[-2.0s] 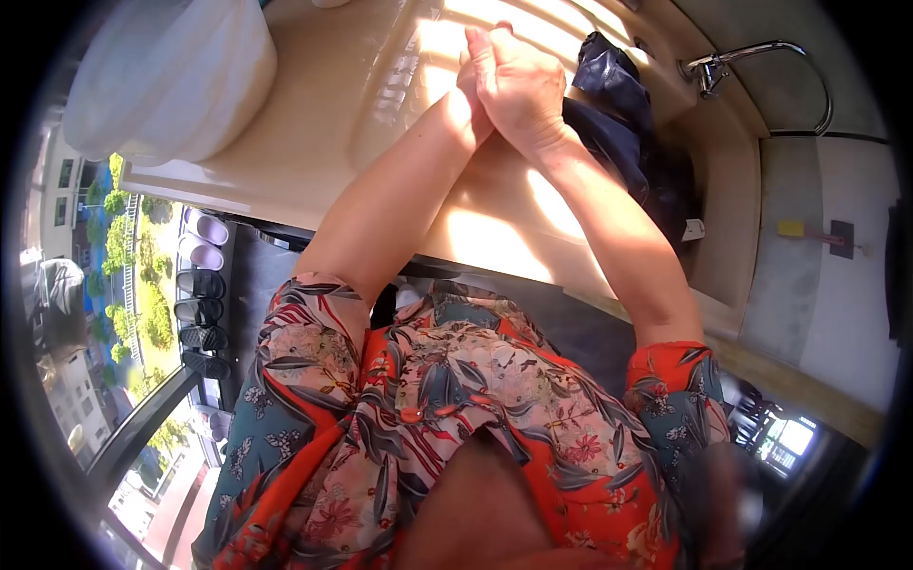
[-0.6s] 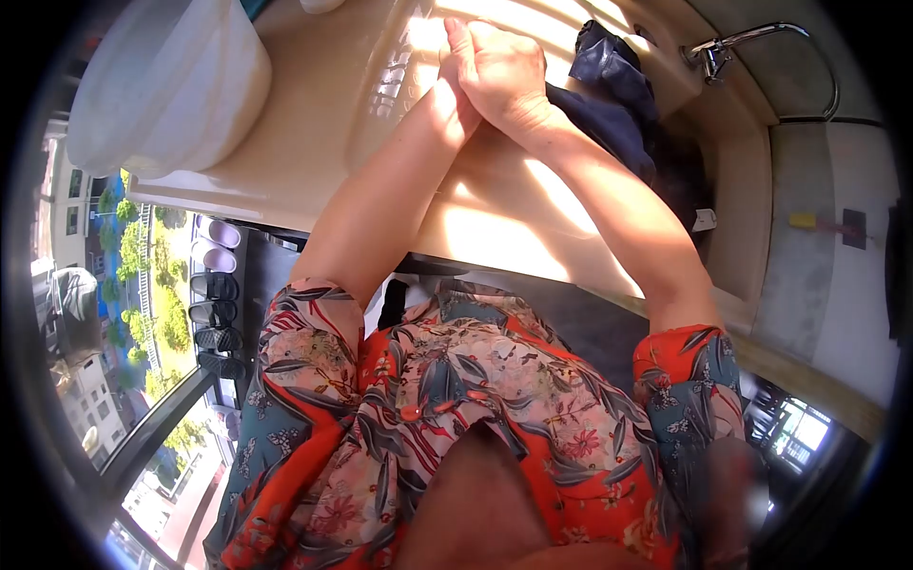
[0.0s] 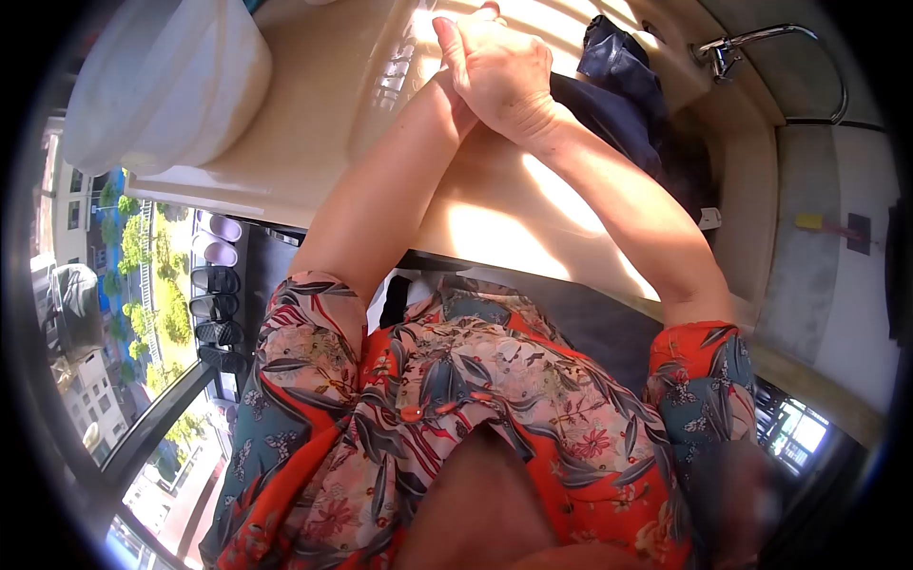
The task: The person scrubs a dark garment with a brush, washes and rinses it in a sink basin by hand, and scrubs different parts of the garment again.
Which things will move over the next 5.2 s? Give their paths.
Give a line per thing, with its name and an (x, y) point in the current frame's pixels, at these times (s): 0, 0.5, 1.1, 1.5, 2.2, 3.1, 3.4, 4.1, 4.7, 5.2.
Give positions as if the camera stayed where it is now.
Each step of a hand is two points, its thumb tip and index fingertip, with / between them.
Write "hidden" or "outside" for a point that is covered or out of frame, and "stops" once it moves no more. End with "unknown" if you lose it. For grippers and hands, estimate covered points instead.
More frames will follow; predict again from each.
dark navy garment: (621, 111) (616, 85) (619, 123) (635, 100) (627, 103) (618, 103) (613, 105) (616, 109) (609, 100) (614, 101)
left hand: (474, 13)/(508, 19) (515, 2)/(531, 16) (555, 3)/(551, 12) (615, 79)/(593, 45) (582, 59)/(560, 52) (579, 32)/(551, 31) (548, 60)/(553, 48) (573, 38)/(557, 12) (526, 38)/(519, 16) (481, 4)/(492, 16)
right hand: (491, 17)/(488, 29) (524, 12)/(535, 22) (577, 64)/(584, 68) (625, 21)/(629, 28) (630, 22)/(631, 23) (605, 17)/(608, 13) (588, 28)/(578, 8) (597, 26)/(595, 4) (587, 19)/(577, 9) (453, 21)/(466, 28)

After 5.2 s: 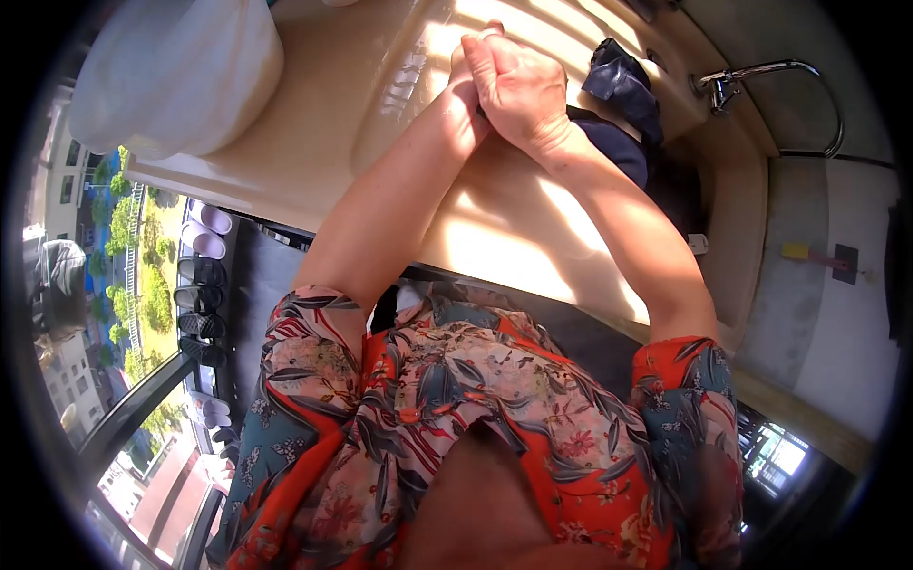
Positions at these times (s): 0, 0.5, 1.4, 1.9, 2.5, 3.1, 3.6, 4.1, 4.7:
dark navy garment: (621, 125) (618, 107) (622, 112) (613, 138) (607, 148) (577, 142) (591, 146) (600, 155) (591, 155)
left hand: (502, 19)/(511, 32) (541, 0)/(547, 23) (511, 18)/(520, 30) (537, 18)/(534, 34) (497, 36)/(491, 24) (544, 69)/(552, 51) (568, 103)/(569, 94) (584, 119)/(577, 97) (568, 111)/(597, 78)
right hand: (475, 33)/(485, 41) (551, 3)/(544, 34) (504, 20)/(492, 12) (607, 23)/(614, 29) (673, 95)/(664, 74) (587, 64)/(607, 31) (615, 39)/(610, 47) (672, 50)/(667, 51) (628, 93)/(617, 69)

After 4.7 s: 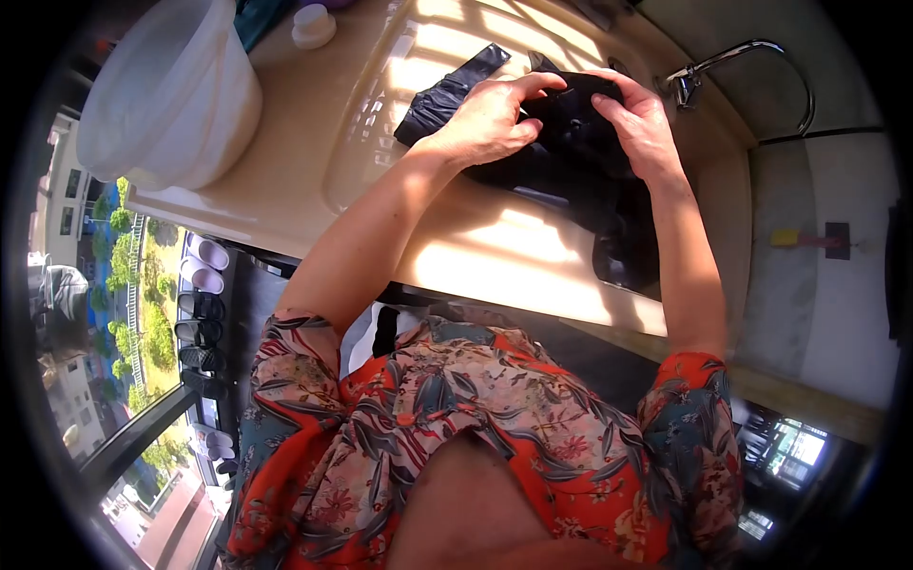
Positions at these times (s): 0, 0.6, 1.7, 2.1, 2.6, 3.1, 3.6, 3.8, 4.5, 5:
dark navy garment: (564, 164) (563, 164) (543, 158) (560, 150) (581, 141) (599, 147) (562, 145) (564, 141) (546, 165) (534, 175)
left hand: (537, 124)/(561, 88) (541, 110)/(561, 111) (507, 75)/(522, 78) (521, 70)/(539, 79) (558, 75)/(566, 89) (575, 84)/(583, 89) (518, 61)/(543, 65) (501, 55)/(530, 59) (472, 64)/(492, 67) (505, 74)/(520, 76)
right hand: (593, 99)/(581, 78) (554, 59)/(554, 30) (555, 88)/(551, 59) outside (251, 136)/(254, 129) (227, 102)/(234, 96) outside (515, 7)/(522, 9) (479, 93)/(478, 87) (532, 124)/(533, 121)

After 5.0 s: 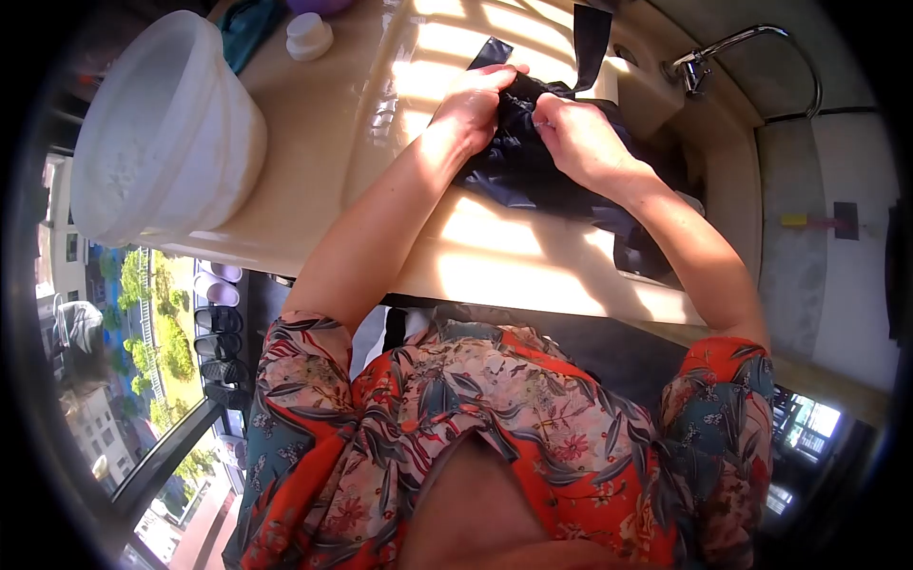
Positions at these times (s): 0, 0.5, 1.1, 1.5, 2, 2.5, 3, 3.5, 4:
dark navy garment: (549, 174) (581, 187) (533, 182) (527, 189) (548, 182) (571, 172) (560, 168) (522, 155) (535, 149)
left hand: (512, 70)/(527, 70) (584, 166)/(616, 152) (520, 150)/(546, 131) (512, 137)/(528, 121) (508, 123)/(526, 107) (497, 141)/(484, 107) (465, 118)/(465, 112) (480, 111)/(474, 104) (478, 137)/(463, 130)
right hand: (543, 121)/(544, 117) (615, 189)/(616, 194) (563, 150)/(563, 145) (524, 107)/(527, 103) (528, 159)/(529, 154) (512, 148)/(515, 143) (516, 163)/(519, 158) (547, 129)/(548, 124) (527, 132)/(527, 125)

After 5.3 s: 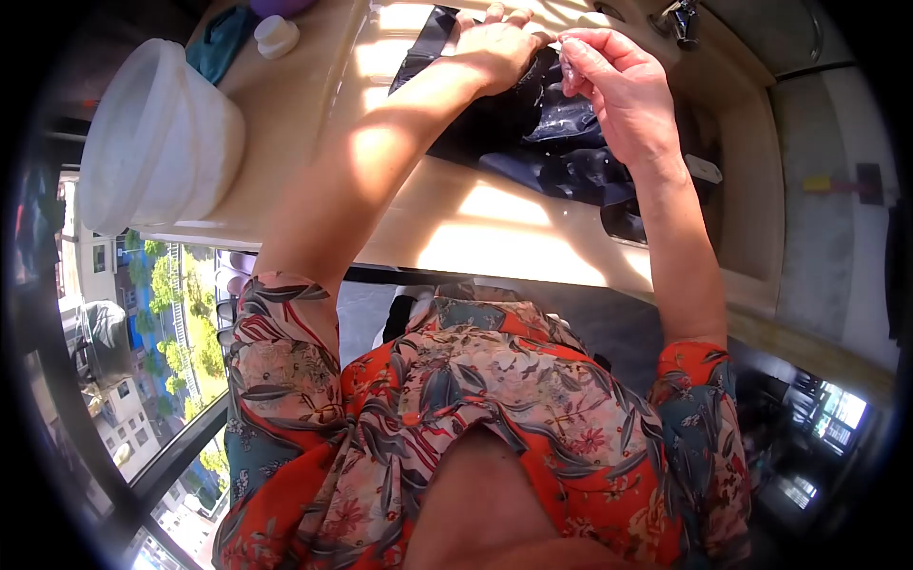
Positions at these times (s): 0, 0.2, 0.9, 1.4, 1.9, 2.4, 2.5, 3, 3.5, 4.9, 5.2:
dark navy garment: (549, 135) (543, 141) (540, 146) (564, 141) (553, 162) (550, 153) (544, 163) (490, 182) (506, 196) (528, 178) (529, 164)
left hand: (528, 48)/(544, 36) (548, 44)/(558, 25) (512, 48)/(515, 54) (508, 54)/(519, 59) (529, 77)/(530, 82) (498, 75)/(512, 78) (485, 72)/(499, 76) (451, 79)/(468, 86) (454, 95)/(473, 97) (456, 114)/(447, 112) (456, 116)/(457, 107)
right hand: (565, 46)/(556, 41) (531, 29)/(516, 26) (528, 50)/(533, 47) (504, 124)/(500, 92) (548, 102)/(550, 100) (558, 179)/(534, 144) (602, 134)/(585, 128) (688, 171)/(681, 169) (504, 86)/(490, 95) (457, 51)/(465, 48) (461, 51)/(470, 44)

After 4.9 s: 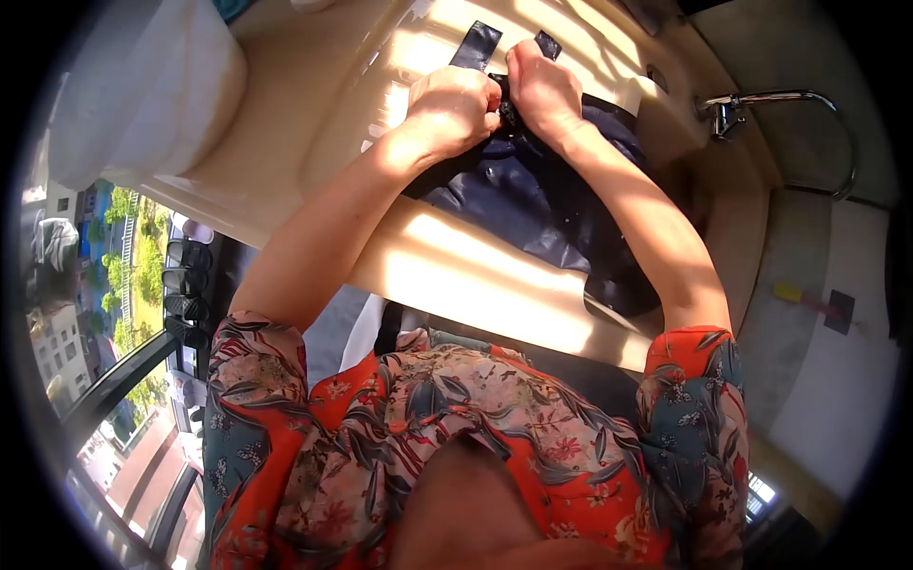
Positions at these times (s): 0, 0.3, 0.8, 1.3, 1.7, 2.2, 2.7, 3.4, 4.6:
dark navy garment: (542, 199) (547, 188) (560, 188) (550, 166) (538, 179) (528, 193) (529, 188) (542, 183) (544, 190)
left hand: (496, 120)/(487, 114) (497, 122)/(500, 113) (531, 118)/(516, 106) (520, 52)/(515, 35) (518, 46)/(520, 54) (478, 34)/(495, 42) (489, 31)/(501, 47) (539, 25)/(532, 52) (516, 33)/(528, 54)
right hand: (514, 56)/(521, 55) (519, 59)/(527, 52) (598, 69)/(598, 54) (588, 36)/(583, 25) (527, 23)/(530, 42) (470, 40)/(475, 57) (496, 15)/(499, 40) (566, 102)/(571, 102) (517, 28)/(520, 44)

